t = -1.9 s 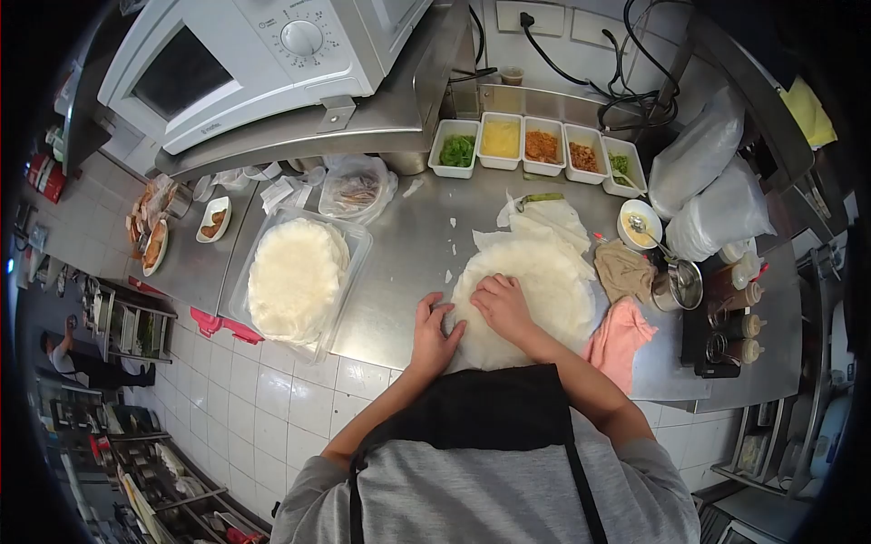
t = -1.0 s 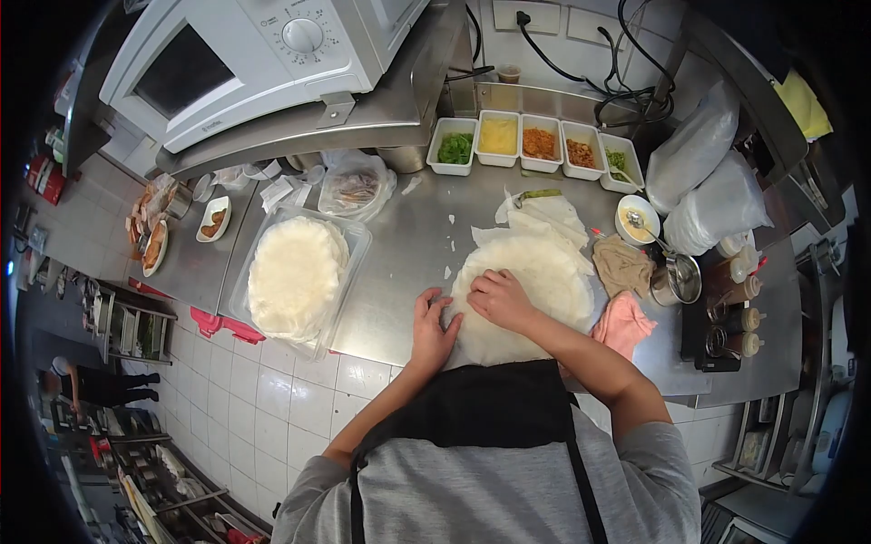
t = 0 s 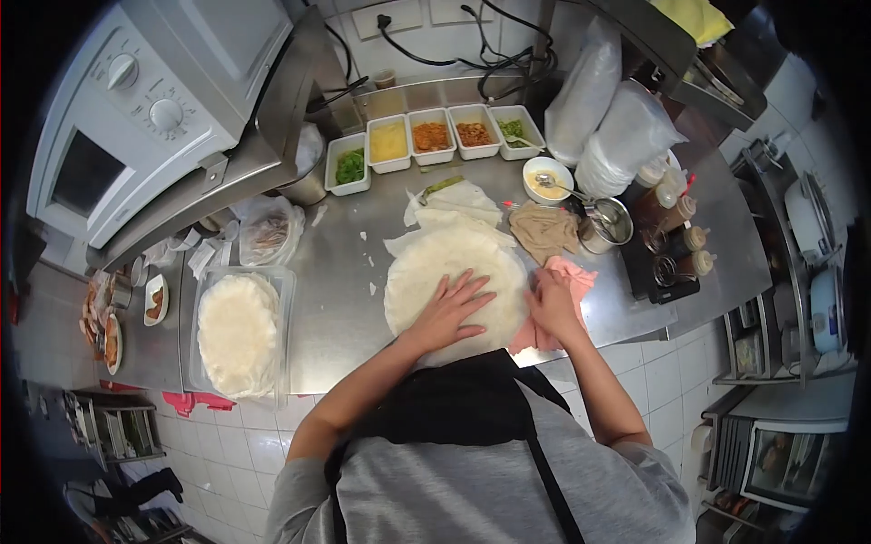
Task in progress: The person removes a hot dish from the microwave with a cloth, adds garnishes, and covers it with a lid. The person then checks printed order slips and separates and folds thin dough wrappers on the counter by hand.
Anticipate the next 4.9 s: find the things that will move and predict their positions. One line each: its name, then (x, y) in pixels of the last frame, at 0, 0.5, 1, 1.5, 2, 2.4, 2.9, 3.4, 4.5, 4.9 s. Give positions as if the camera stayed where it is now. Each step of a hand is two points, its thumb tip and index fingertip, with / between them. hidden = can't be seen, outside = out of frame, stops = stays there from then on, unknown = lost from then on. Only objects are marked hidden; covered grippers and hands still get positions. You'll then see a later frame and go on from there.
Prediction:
thin round dough wrapper: (456, 286) (441, 285) (398, 292) (393, 300) (397, 297) (397, 297) (401, 297) (420, 300) stops
left hand: (482, 332)/(492, 295) (395, 255)/(358, 232) (344, 297)/(331, 281) (448, 294)/(448, 263) (454, 292)/(456, 276) (440, 263)/(440, 263) (425, 248)/(431, 254) (386, 249)/(396, 245) (383, 269)/(375, 286) (365, 281)/(362, 284)
right hand: (527, 291)/(534, 275) (468, 271)/(458, 246) (462, 235)/(441, 236) (459, 294)/(445, 272) (470, 291)/(463, 262) (463, 296)/(462, 263) (450, 277)/(447, 255) (455, 273)/(450, 268) (408, 242)/(422, 241) (457, 228)/(462, 243)

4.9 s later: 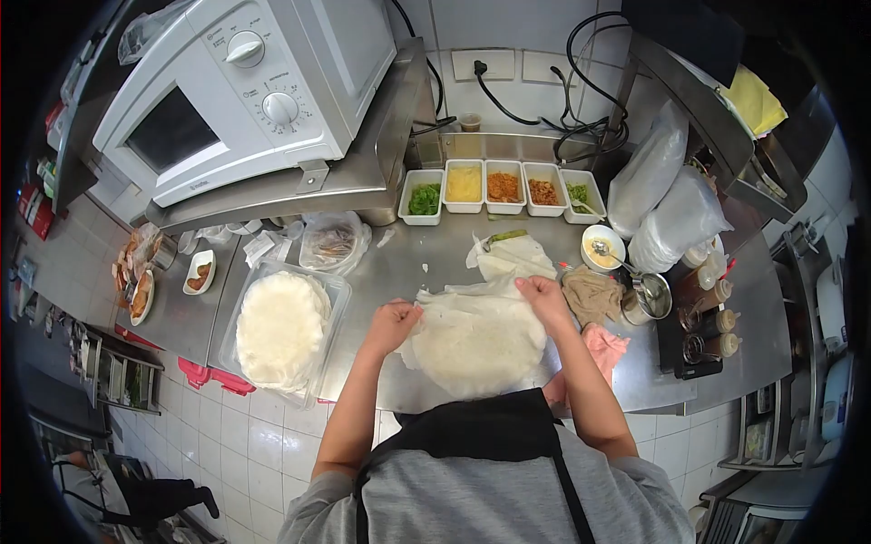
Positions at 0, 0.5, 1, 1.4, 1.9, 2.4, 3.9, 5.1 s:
thin round dough wrapper: (475, 337) (481, 341) (497, 307) (487, 311) (484, 334) (494, 326) (458, 328) (469, 335)
left hand: (423, 311)/(418, 313) (476, 292)/(465, 294) (413, 270)/(404, 283) (410, 296)/(414, 301) (484, 301)/(476, 300) (435, 291)/(424, 296) (415, 276)/(397, 253) (461, 324)/(464, 311)
right hand: (516, 280)/(518, 294) (483, 297)/(492, 268) (530, 273)/(528, 268) (523, 294)/(508, 277) (498, 296)/(506, 288) (518, 292)/(523, 295) (523, 306)/(515, 309) (511, 336)/(504, 323)

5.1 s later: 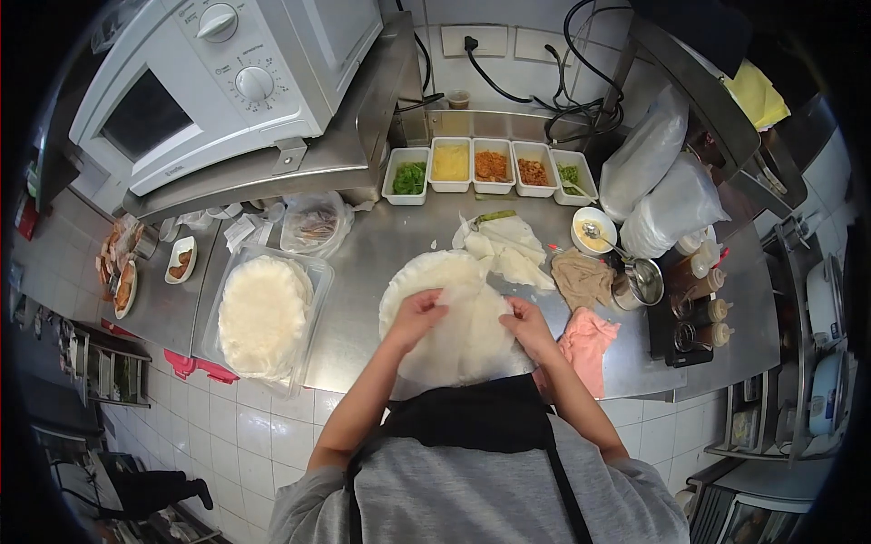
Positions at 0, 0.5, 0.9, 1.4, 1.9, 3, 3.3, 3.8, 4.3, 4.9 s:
thin round dough wrapper: (456, 320) (446, 328) (447, 313) (452, 329) (451, 301) (442, 308) (442, 295) (455, 292) (438, 289) (461, 302)
left hand: (447, 308)/(451, 294) (462, 289)/(448, 281) (428, 277)/(414, 277) (455, 269)/(449, 266) (425, 266)/(420, 274) (428, 249)/(428, 253) (432, 243)/(425, 250) (419, 254)/(418, 249) (413, 250)/(411, 249) (423, 266)/(423, 267)
right hand: (500, 320)/(492, 306) (467, 288)/(476, 281) (487, 280)/(491, 286) (463, 270)/(464, 265) (480, 261)/(479, 266) (459, 272)/(457, 265) (459, 251)/(462, 248) (462, 268)/(452, 252) (467, 241)/(470, 242) (465, 281)/(459, 271)

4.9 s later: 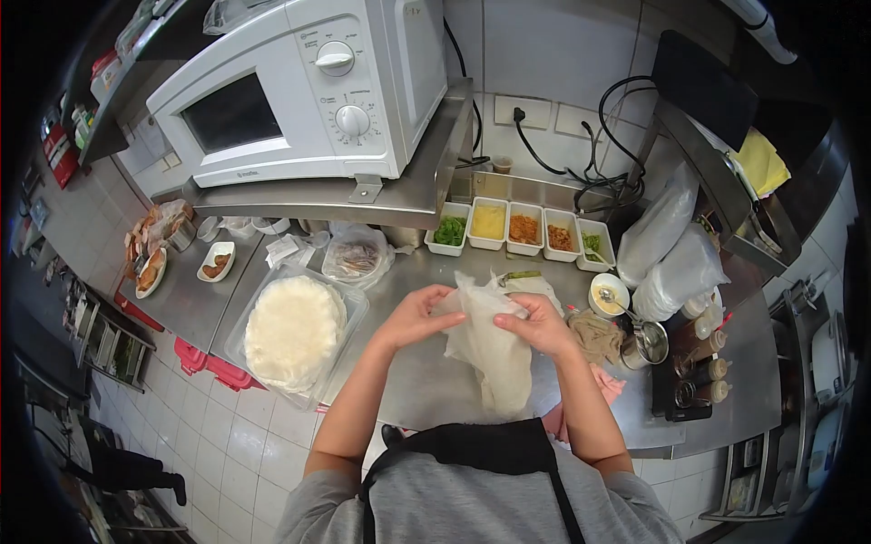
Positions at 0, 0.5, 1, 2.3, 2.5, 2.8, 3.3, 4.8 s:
thin round dough wrapper: (490, 340) (484, 341) (478, 344) (469, 316) (473, 324) (468, 346) (495, 335) (469, 337)
thin translucent dough wrapper: hidden hidden hidden hidden hidden hidden (389, 325) (284, 330)
left hand: (462, 305)/(460, 306) (473, 316)/(463, 312) (473, 319)/(460, 320) (429, 298)/(419, 302) (446, 306)/(446, 309) (464, 314)/(468, 309) (369, 292)/(372, 291) (252, 336)/(239, 313)
right hand: (497, 321)/(492, 313) (493, 313)/(499, 306) (488, 315)/(498, 306) (514, 292)/(513, 290) (488, 322)/(482, 312) (491, 311)/(484, 295) (542, 314)/(531, 298) (325, 311)/(322, 284)

